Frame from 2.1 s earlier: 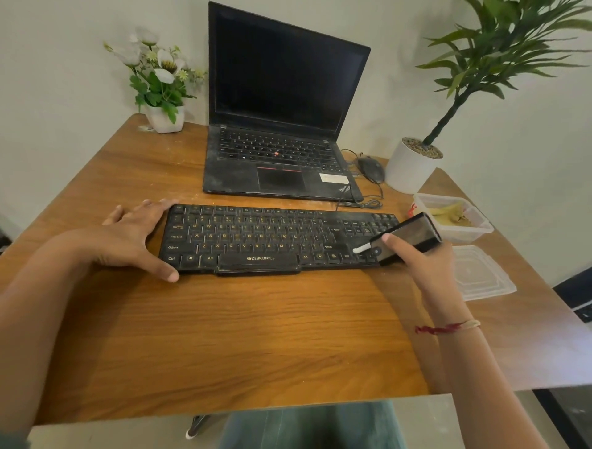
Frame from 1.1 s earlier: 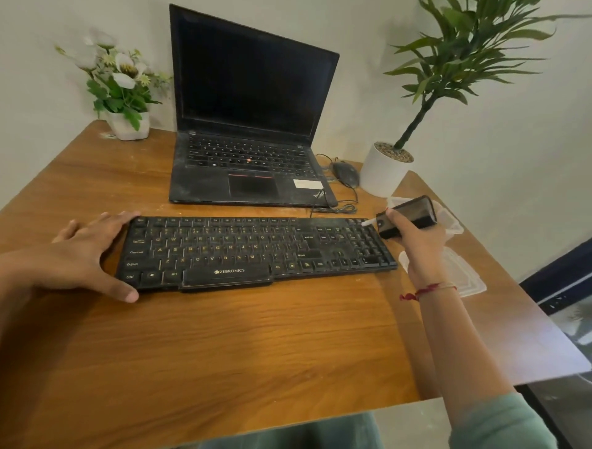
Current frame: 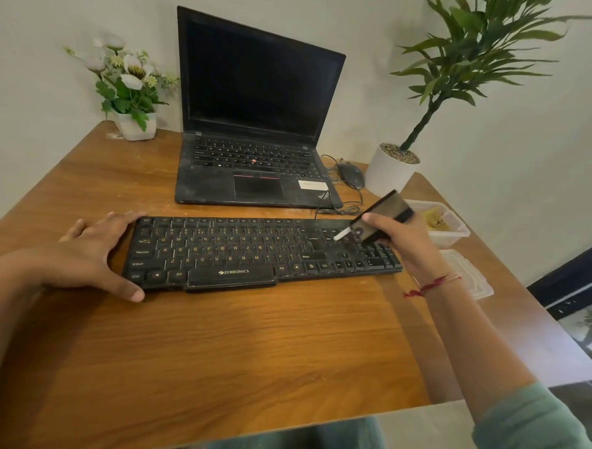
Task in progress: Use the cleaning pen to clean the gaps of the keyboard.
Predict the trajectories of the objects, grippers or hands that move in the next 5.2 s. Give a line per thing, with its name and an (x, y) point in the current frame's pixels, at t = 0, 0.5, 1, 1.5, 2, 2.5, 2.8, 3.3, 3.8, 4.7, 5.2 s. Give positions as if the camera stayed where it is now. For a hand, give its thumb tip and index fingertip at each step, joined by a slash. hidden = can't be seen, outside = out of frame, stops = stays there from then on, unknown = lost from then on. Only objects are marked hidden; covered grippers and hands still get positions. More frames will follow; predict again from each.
black cleaning pen with white tip: (380, 217) (424, 212) (420, 213) (394, 216) (424, 213) (415, 223) (417, 218) (402, 227) (419, 235) (440, 246) (441, 251)
right hand: (363, 216)/(373, 210) (408, 205)/(421, 204) (402, 210)/(417, 208) (378, 214)/(388, 211) (405, 211)/(418, 209) (395, 221)/(406, 216) (398, 215)/(409, 212) (384, 227)/(395, 221) (399, 236)/(408, 228) (420, 244)/(430, 236) (418, 250)/(434, 245)

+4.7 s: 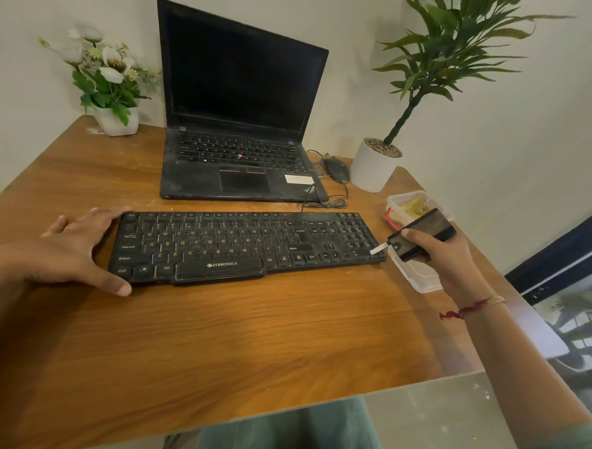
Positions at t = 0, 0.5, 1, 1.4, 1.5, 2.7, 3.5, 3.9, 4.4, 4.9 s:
black cleaning pen with white tip: (421, 234) (422, 239) (405, 203) (392, 200) (394, 201) (361, 217) (190, 249) (240, 254) (314, 253) (382, 251)
left hand: (121, 293)/(136, 209) (120, 291)/(135, 214) (119, 291)/(135, 212) (116, 292)/(136, 211) (117, 291)/(136, 210) (125, 290)/(132, 206) (123, 304)/(134, 204) (116, 305)/(136, 205) (117, 302)/(138, 204) (117, 295)/(138, 204)
right hand: (402, 233)/(412, 226) (400, 239)/(415, 234) (386, 199)/(400, 201) (377, 193)/(397, 195) (377, 195)/(396, 197) (342, 217)/(353, 207) (163, 259)/(181, 248) (217, 262)/(231, 255) (291, 257)/(302, 251) (360, 251)/(369, 247)

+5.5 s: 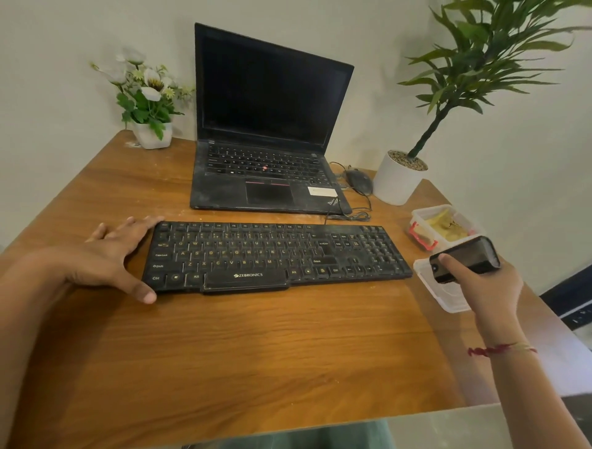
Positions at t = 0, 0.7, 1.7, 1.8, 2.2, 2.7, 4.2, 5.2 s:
black cleaning pen with white tip: (464, 259) (202, 190) (336, 192) (353, 195) (397, 196) (404, 201) (168, 191) (263, 255)
right hand: (438, 253)/(457, 257) (179, 193)/(194, 188) (319, 196)/(331, 185) (337, 198)/(349, 189) (380, 201)/(393, 195) (388, 208)/(404, 201) (146, 198)/(165, 192) (239, 262)/(253, 256)

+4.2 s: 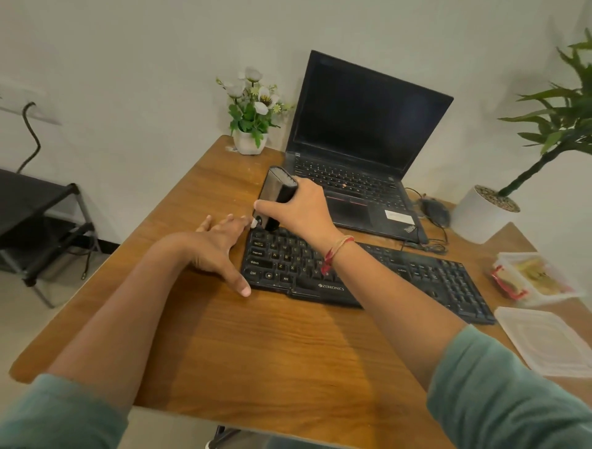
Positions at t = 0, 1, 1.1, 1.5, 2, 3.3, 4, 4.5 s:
black cleaning pen with white tip: (275, 197) (351, 270) (364, 261) (413, 282) (411, 293) (376, 289) (384, 299) (372, 293)
left hand: (253, 295)/(255, 215) (254, 295)/(262, 217) (253, 296)/(261, 217) (257, 293)/(260, 216) (269, 282)/(263, 215) (270, 270)/(263, 217) stops
right hand: (257, 201)/(271, 198) (332, 274)/(344, 270) (346, 262)/(357, 257) (408, 271)/(409, 270) (425, 289)/(423, 279) (389, 289)/(402, 268) (411, 272)/(379, 281) (382, 279)/(375, 283)

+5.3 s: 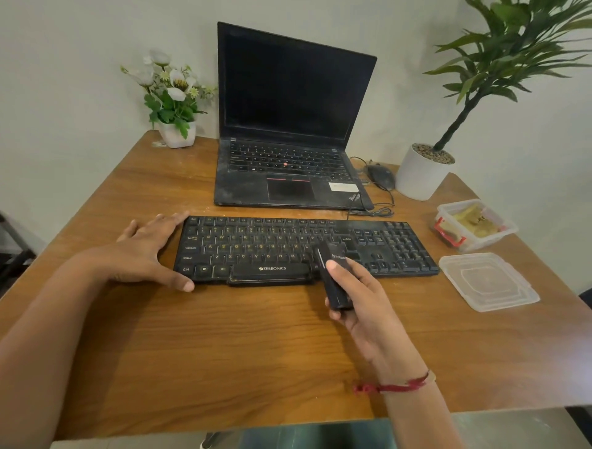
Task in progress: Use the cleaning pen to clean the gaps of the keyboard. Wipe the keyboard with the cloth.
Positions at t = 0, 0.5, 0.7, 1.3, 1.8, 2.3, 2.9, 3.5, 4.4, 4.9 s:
black cleaning pen with white tip: (333, 275) (434, 308) (443, 315) (446, 319) stops
yellow cloth: (475, 221) (475, 221) (475, 221) (475, 221) (475, 221) (486, 194) (500, 158) (327, 197) (219, 183) (196, 247)
right hand: (325, 266)/(325, 261) (422, 326)/(420, 296) (435, 329)/(427, 300) (431, 291)/(424, 266) (468, 226)/(461, 218) (459, 220)/(456, 222) (518, 172)/(510, 159) (363, 174)/(325, 173) (230, 189)/(211, 182) (200, 246)/(182, 252)

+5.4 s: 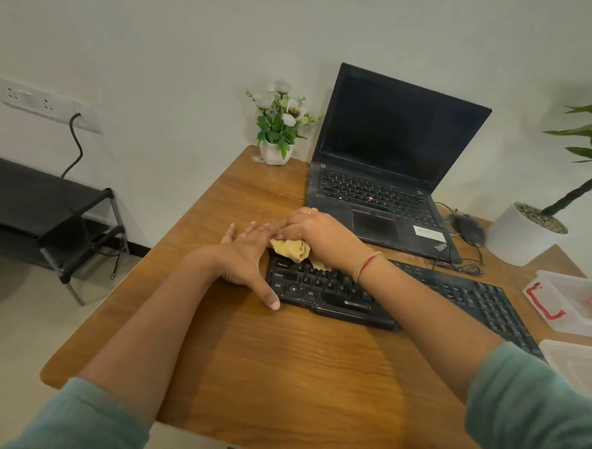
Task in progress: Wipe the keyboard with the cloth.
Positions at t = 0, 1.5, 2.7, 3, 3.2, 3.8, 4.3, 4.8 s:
yellow cloth: (294, 250) (289, 255) (295, 253) (338, 227) (345, 226) (298, 214) (298, 224) (301, 224)
right hand: (296, 242)/(274, 237) (288, 250)/(272, 245) (298, 257)/(278, 249) (325, 209)/(327, 198) (325, 219)/(328, 200) (292, 220)/(291, 216) (294, 229)/(291, 233) (298, 228)/(284, 226)

